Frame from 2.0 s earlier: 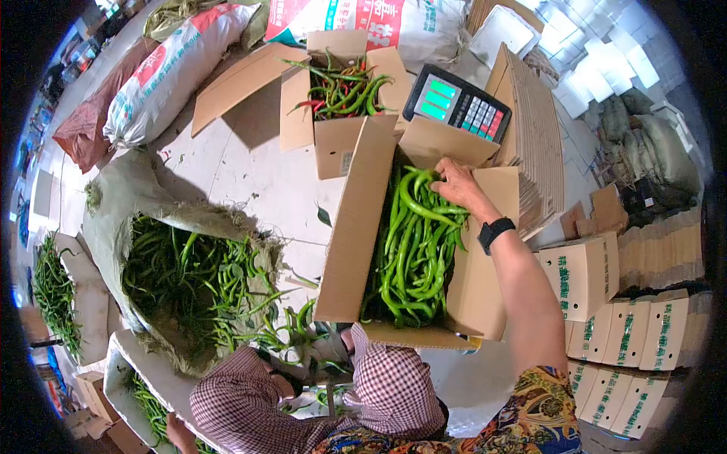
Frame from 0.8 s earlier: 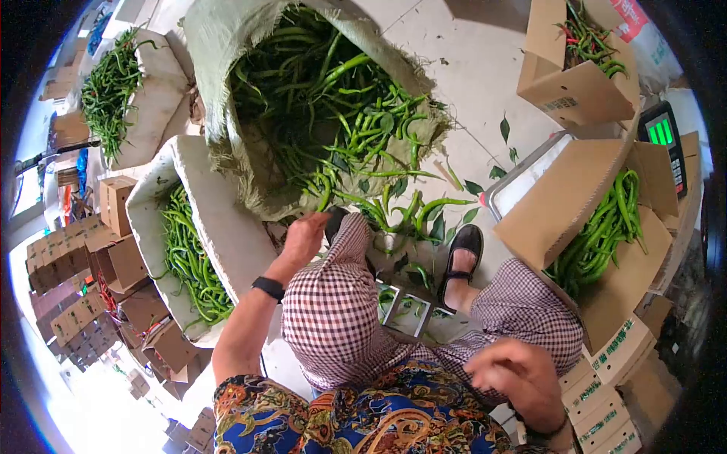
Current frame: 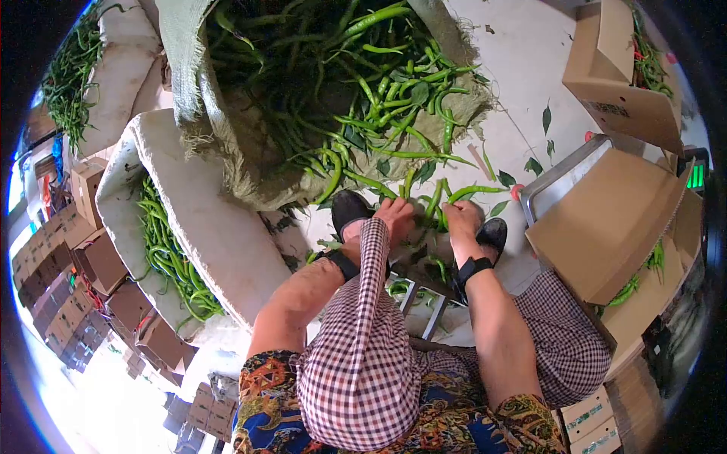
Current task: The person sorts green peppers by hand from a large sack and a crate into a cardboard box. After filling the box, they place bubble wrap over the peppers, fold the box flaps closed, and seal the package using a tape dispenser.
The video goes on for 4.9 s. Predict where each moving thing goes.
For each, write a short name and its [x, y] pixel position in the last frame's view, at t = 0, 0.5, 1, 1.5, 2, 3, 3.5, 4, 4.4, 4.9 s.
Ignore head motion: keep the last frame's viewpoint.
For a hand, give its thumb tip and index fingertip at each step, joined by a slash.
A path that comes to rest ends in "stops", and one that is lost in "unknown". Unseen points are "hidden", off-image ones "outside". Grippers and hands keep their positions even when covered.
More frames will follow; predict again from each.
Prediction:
small bunch of green peppers: [445, 200] [449, 193] [438, 192] [446, 189] [447, 198] [455, 168] [535, 223] [589, 434] [565, 440] outside
large bunch of green peppers: hidden hidden hidden hidden hidden [317, 125] [156, 109] hidden outside outside
single green pepper: [369, 183] [375, 183] [373, 184] [157, 297] hidden hidden hidden hidden hidden hidden
left hand: [408, 227]/[409, 220] [409, 232]/[420, 223] [400, 221]/[412, 206] [189, 298]/[180, 288] [283, 152]/[270, 146] [325, 142]/[307, 133] [207, 193]/[228, 81] unknown
right hand: [445, 203]/[450, 210] [446, 203]/[441, 197] [435, 210]/[429, 193] [438, 212]/[447, 203] [438, 212]/[449, 209] [449, 176]/[446, 176] [538, 259]/[527, 235] outside outside outside

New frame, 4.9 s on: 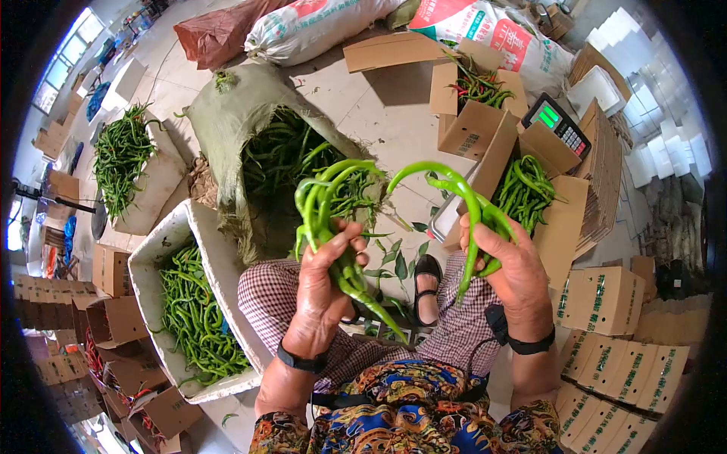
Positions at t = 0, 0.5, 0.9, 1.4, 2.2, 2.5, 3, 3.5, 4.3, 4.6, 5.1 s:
small bunch of green peppers: [475, 212] [424, 239] [546, 199] [521, 190] hidden hidden hidden hidden hidden hidden hidden
large bunch of green peppers: [327, 221] [347, 224] [346, 222] [357, 232] [365, 237] [365, 237] [352, 235] [355, 243] [354, 229] [352, 235] [321, 230]
few curved green peppers: hidden hidden hidden hidden hidden [402, 242] [401, 246] [387, 250] [405, 246] [421, 223] [404, 227]
left hand: [340, 237]/[342, 223] [371, 236]/[373, 229] [352, 236]/[360, 236] [375, 253]/[373, 230] [377, 256]/[373, 231] [363, 245]/[373, 231] [367, 246]/[366, 223] [363, 240]/[371, 231] [365, 244]/[360, 221] [352, 248]/[365, 225] [324, 228]/[333, 223]
right hand: [476, 230]/[464, 219] [421, 258]/[423, 240] [557, 190]/[538, 187] [537, 218]/[539, 211] [374, 242]/[377, 239] [390, 238]/[392, 236] [403, 234]/[393, 228] [365, 256]/[372, 237] [404, 224]/[399, 216] [417, 212]/[417, 209] [417, 218]/[402, 215]

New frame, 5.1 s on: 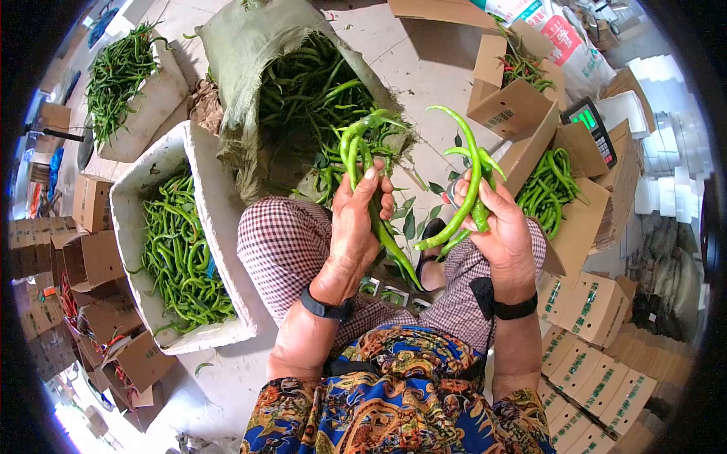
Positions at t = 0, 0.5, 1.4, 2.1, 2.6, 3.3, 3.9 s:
large bunch of green peppers: [363, 170] [363, 166] hidden [382, 170] [388, 171] [399, 179] [425, 177]
few curved green peppers: [469, 187] [460, 176] [281, 181] [549, 202] [193, 314] hidden hidden
left hand: [370, 169]/[378, 165] [377, 174]/[388, 169] [343, 174]/[352, 172] [382, 179]/[393, 177] [386, 181]/[394, 181] [415, 198]/[416, 185] [413, 196]/[420, 184]
right hand: [486, 181]/[468, 174] [471, 185]/[453, 166] [277, 150]/[261, 147] [568, 166]/[531, 150] [352, 293]/[291, 188] [469, 169]/[459, 167] [465, 175]/[447, 168]

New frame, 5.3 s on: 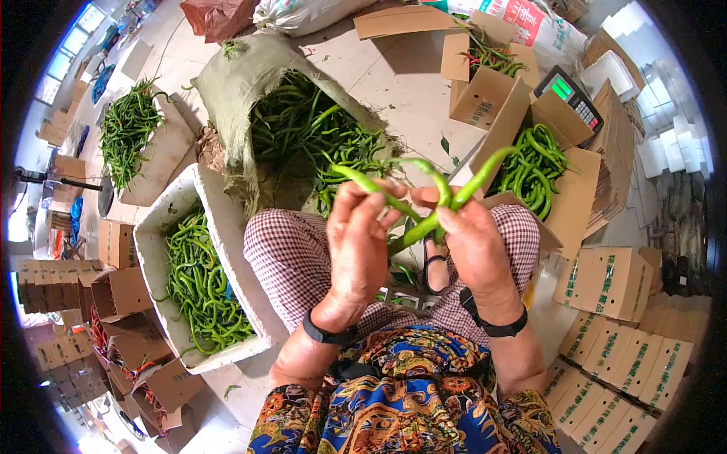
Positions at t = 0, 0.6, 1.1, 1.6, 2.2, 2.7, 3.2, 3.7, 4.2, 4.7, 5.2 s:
large bunch of green peppers: [392, 202] [475, 214] [553, 131] [529, 154] [522, 178] stops
left hand: [377, 192]/[378, 186] [464, 253]/[468, 222] [561, 159]/[563, 140] [523, 176]/[537, 174] [512, 126]/[515, 117] [306, 262]/[311, 260] [338, 279]/[340, 278] [357, 240]/[358, 241] [318, 247]/[319, 242] [339, 168]/[337, 147] [349, 173]/[333, 146]
right hand: [443, 208]/[427, 188] [527, 195]/[505, 183] [584, 181]/[572, 167] [544, 210]/[542, 204] [562, 209]/[567, 207] [533, 240]/[532, 237] [567, 213]/[557, 198] [578, 212]/[567, 195] [496, 267]/[483, 264] [429, 214]/[419, 219] [430, 236]/[427, 238]

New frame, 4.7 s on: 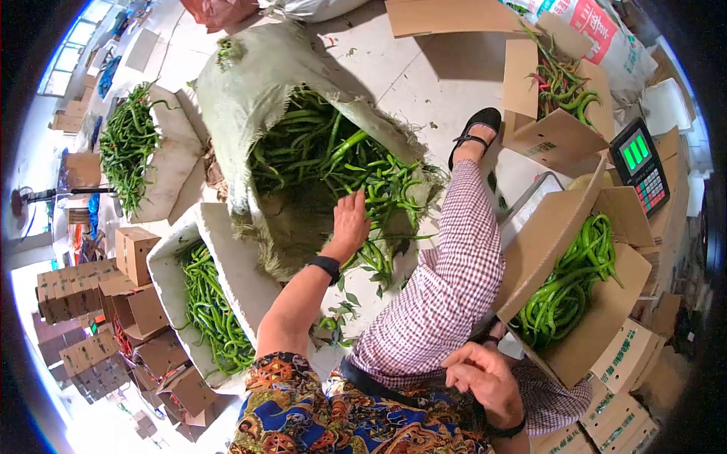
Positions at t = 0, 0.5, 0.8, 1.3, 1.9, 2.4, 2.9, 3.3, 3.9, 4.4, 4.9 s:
leafy bunch of green peppers: [366, 193] [366, 193] [362, 184] [360, 184] [338, 205] [320, 210] [303, 267] [300, 280] [314, 274] [268, 280] [214, 332]
long green pepper: hidden hidden hidden hidden hidden [380, 174] [354, 229] [382, 266] [573, 292] hidden hidden
handful of green peppers: hidden hidden hidden hidden hidden hidden hidden hidden hidden [264, 322] [215, 305]
left hand: [365, 219]/[363, 194] [377, 214]/[359, 180] [368, 205]/[355, 177] [370, 201]/[352, 172] [349, 231]/[342, 203] [347, 236]/[348, 224] [287, 325]/[306, 294] [277, 326]/[296, 289] [291, 323]/[308, 297] [253, 329]/[254, 310] [206, 356]/[204, 345]
right hand: [457, 367]/[445, 363] [456, 358]/[453, 354] [453, 351]/[454, 346] [451, 336]/[445, 331] [440, 331]/[434, 324] [463, 345]/[463, 340] [354, 316]/[344, 296] [376, 278]/[364, 267] [586, 305]/[608, 273] [269, 337]/[268, 320] [224, 305]/[214, 287]

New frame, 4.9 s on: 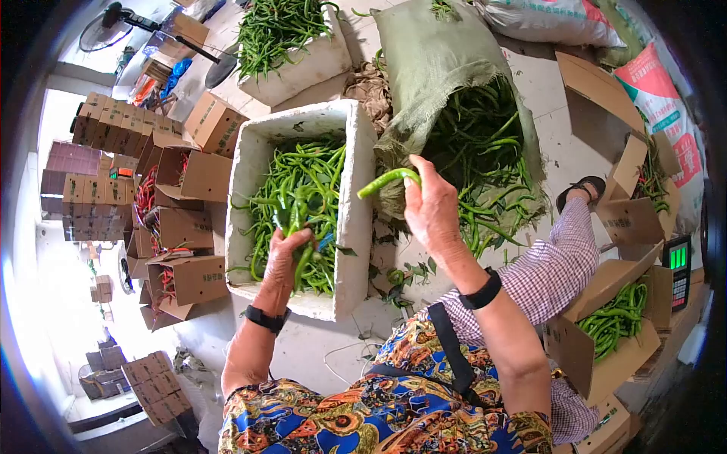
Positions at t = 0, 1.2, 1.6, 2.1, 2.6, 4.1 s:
leafy bunch of green peppers: [298, 221] [270, 214] hidden hidden hidden hidden
handful of green peppers: [398, 176] [431, 227] [409, 219] [454, 239] [463, 240] [528, 275]
slender green pepper: hidden hidden hidden hidden [323, 246] [485, 223]
left hand: [307, 231]/[304, 221] [284, 221]/[280, 214] [415, 259]/[403, 227] [340, 275]/[332, 265] [332, 263]/[333, 262] [504, 273]/[509, 249]
right hand: [410, 182]/[414, 159] [436, 229]/[434, 216] [388, 235]/[393, 221] [445, 230]/[441, 219] [453, 228]/[452, 218] [521, 280]/[520, 253]

